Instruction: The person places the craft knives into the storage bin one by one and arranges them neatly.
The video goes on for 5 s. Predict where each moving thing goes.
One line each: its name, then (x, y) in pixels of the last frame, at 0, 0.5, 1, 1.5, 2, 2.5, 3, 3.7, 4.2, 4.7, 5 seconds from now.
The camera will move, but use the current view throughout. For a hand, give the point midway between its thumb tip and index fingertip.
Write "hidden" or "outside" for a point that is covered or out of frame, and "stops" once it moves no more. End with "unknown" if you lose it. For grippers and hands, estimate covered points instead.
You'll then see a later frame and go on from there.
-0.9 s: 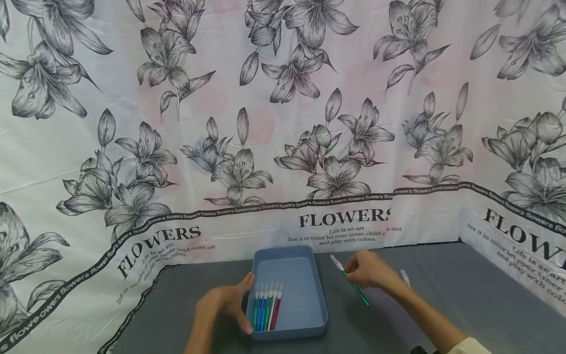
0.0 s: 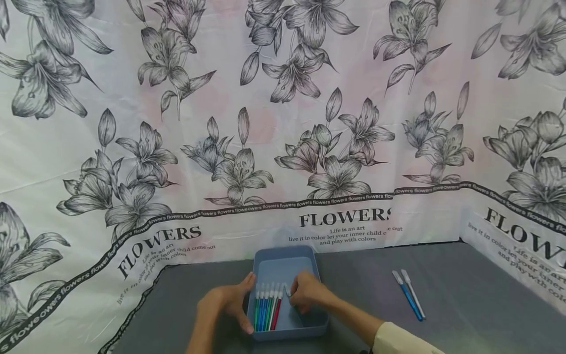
green craft knife: (294, 303) (282, 307) stops
blue craft knife: (407, 296) (407, 296) (407, 296) (407, 296) (407, 296) (408, 296) (407, 296) (353, 282) (308, 292) (295, 305) (289, 306)
right hand: (298, 299) (291, 308) (292, 301) (346, 261) (403, 273) (411, 283) (410, 286) (355, 277) (312, 286) (300, 298) (296, 303)

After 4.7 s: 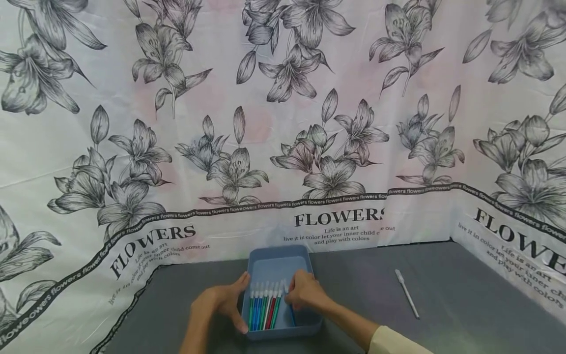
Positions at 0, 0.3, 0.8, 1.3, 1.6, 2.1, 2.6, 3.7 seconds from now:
right hand: (295, 297) (291, 302) (287, 304) (326, 270) (379, 274) (413, 281) (416, 283) unknown

